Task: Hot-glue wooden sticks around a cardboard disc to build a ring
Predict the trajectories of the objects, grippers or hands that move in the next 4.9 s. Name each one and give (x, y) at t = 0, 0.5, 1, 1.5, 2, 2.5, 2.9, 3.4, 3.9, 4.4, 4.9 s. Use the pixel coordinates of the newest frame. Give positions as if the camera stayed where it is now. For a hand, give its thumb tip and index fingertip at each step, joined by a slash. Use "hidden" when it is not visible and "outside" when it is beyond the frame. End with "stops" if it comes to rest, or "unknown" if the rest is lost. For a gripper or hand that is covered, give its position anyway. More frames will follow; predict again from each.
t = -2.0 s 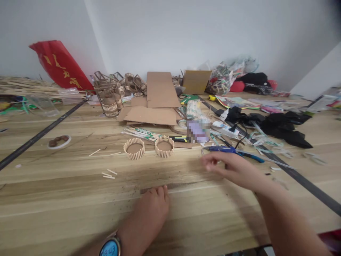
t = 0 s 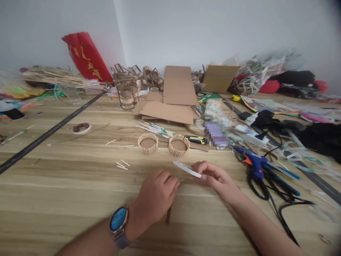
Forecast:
white double-sided tape roll: (188, 169) (181, 166) (181, 169) (186, 169) (181, 169) (182, 167) (182, 168) (176, 172) (180, 172) (181, 170) (175, 172)
left hand: (176, 183)/(175, 187) (177, 171)/(176, 178) (180, 182)/(182, 185) (181, 186)/(182, 178) (173, 175)/(175, 185) (178, 183)/(179, 186) (170, 173)/(167, 184) (178, 179)/(178, 178) (184, 187)/(180, 194) (177, 183)/(176, 188) (176, 177)/(174, 184)
right hand: (199, 175)/(201, 179) (190, 185)/(180, 184) (189, 180)/(184, 179) (182, 182)/(184, 189) (186, 178)/(187, 185) (183, 183)/(182, 188) (184, 185)/(181, 187) (183, 185)/(177, 187) (183, 183)/(184, 186) (184, 185)/(184, 190) (183, 186)/(179, 187)

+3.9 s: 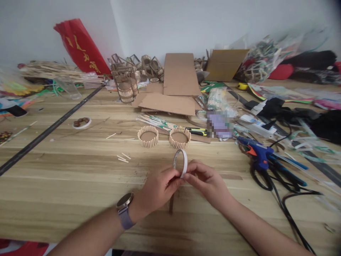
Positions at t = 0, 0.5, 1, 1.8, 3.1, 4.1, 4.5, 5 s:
white double-sided tape roll: (181, 164) (181, 162) (176, 164) (182, 164) (178, 164) (183, 164) (197, 156) (213, 158)
narrow brown cardboard strip: (172, 197) (172, 197) (172, 197) (172, 197) (172, 197) (172, 197) (172, 197) (180, 177)
left hand: (184, 178)/(180, 185) (177, 174)/(176, 179) (176, 169)/(175, 176) (183, 180)/(181, 179) (181, 175)/(182, 182) (172, 169)/(177, 169) (174, 175)/(178, 175) (171, 181)/(174, 182)
right hand: (183, 174)/(184, 178) (184, 176)/(185, 181) (183, 177)/(179, 179) (187, 175)/(185, 175) (182, 178)/(173, 172) (183, 178)/(176, 176) (195, 167)/(190, 169) (219, 151)/(219, 152)

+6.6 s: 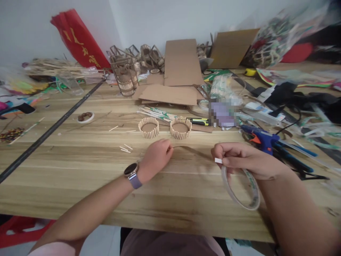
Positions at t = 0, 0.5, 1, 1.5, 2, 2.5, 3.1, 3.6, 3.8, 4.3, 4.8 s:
white double-sided tape roll: (240, 186) (231, 195) (215, 202) (224, 192) (207, 192) (215, 189) (193, 193) (180, 197) (181, 198) stops
narrow brown cardboard strip: (196, 151) (202, 185) (193, 188) (190, 175) (184, 178) (190, 176) (175, 180) (165, 185) stops
left hand: (170, 150)/(170, 155) (170, 186)/(173, 187) (168, 191)/(170, 189) (179, 204)/(177, 178) (181, 208)/(172, 181) (192, 220)/(182, 186) (176, 221)/(168, 193) (168, 215)/(163, 197) (162, 213)/(159, 198) stops
right hand: (219, 163)/(222, 164) (205, 174)/(209, 172) (190, 186)/(193, 183) (195, 173)/(199, 172) (185, 172)/(187, 171) (190, 172)/(196, 173) (170, 179)/(177, 179) (162, 184)/(168, 185) (164, 183)/(169, 186) stops

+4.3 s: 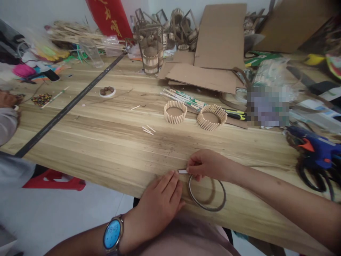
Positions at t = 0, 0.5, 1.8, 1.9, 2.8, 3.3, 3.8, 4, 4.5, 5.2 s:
white double-sided tape roll: (207, 191) (207, 192) (206, 192) (207, 191) (231, 182) (254, 184) (250, 182) (250, 183) (249, 185) (250, 187)
narrow brown cardboard strip: (186, 174) (186, 174) (187, 174) (186, 174) (200, 172) (208, 167) stops
left hand: (183, 199)/(180, 183) (183, 199)/(181, 183) (185, 197)/(183, 182) (185, 195)/(184, 181) (182, 184)/(185, 182) (182, 184)/(186, 180) (183, 182)/(188, 174) (185, 181)/(190, 174) (192, 183)/(193, 172) (195, 187)/(195, 172)
right hand: (188, 170)/(192, 176) (188, 170)/(192, 177) (189, 171)/(193, 177) (188, 171)/(193, 177) (201, 170)/(214, 174) (220, 168)/(226, 172) (218, 168)/(225, 172) (218, 168)/(223, 172) (218, 167)/(223, 172) (221, 167)/(223, 173)

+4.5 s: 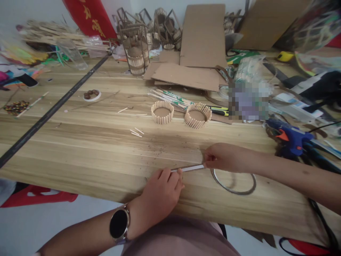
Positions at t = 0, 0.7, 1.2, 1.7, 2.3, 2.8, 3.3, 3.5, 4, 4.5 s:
white double-sided tape roll: (234, 178) (234, 181) (233, 180) (220, 181) (226, 183) (262, 177) (258, 174) (258, 175) (258, 178) (257, 178)
narrow brown cardboard strip: (195, 166) (196, 166) (196, 166) (164, 172) (193, 167) (201, 167) stops
left hand: (181, 182)/(182, 171) (184, 186)/(184, 171) (184, 185)/(184, 170) (187, 184)/(188, 176) (185, 184)/(189, 174) (183, 182)/(190, 172) (183, 182)/(191, 171) (183, 182)/(191, 172) (185, 181)/(194, 171) (185, 181)/(194, 171)
right hand: (206, 164)/(210, 168) (208, 164)/(211, 169) (209, 164)/(209, 167) (194, 168)/(198, 172) (205, 169)/(210, 175) (229, 169)/(237, 170) (227, 166)/(235, 167) (227, 165)/(232, 168) stops

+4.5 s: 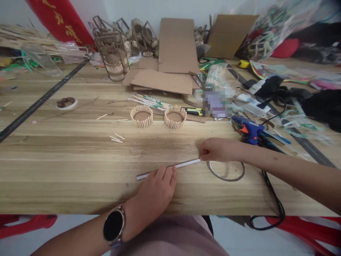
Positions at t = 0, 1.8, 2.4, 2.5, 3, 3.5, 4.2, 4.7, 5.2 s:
white double-sided tape roll: (226, 168) (208, 126) (177, 122) (175, 119) (176, 138) (176, 143) (187, 138) (246, 156) (235, 181)
narrow brown cardboard strip: (180, 164) (158, 105) (148, 103) (147, 102) (157, 122) (158, 131) (159, 127) (185, 139) (194, 177)
wooden stick ring with cardboard base: (141, 116) (141, 116) (141, 116) (141, 116) (141, 118) (144, 128) (140, 128) (134, 124) (134, 124)
left hand: (166, 180)/(174, 169) (125, 102)/(126, 103) (131, 107)/(133, 104) (131, 106)/(133, 103) (131, 116)/(136, 110) (133, 139)/(143, 130) (138, 137)/(135, 137) (163, 136)/(159, 133) (189, 175)/(181, 183)
right hand: (202, 158)/(206, 161) (188, 113)/(190, 121) (160, 116)/(167, 120) (163, 111)/(169, 118) (158, 133)/(163, 129) (163, 138)/(166, 144) (171, 132)/(175, 137) (217, 148)/(219, 156) (210, 176)/(213, 182)

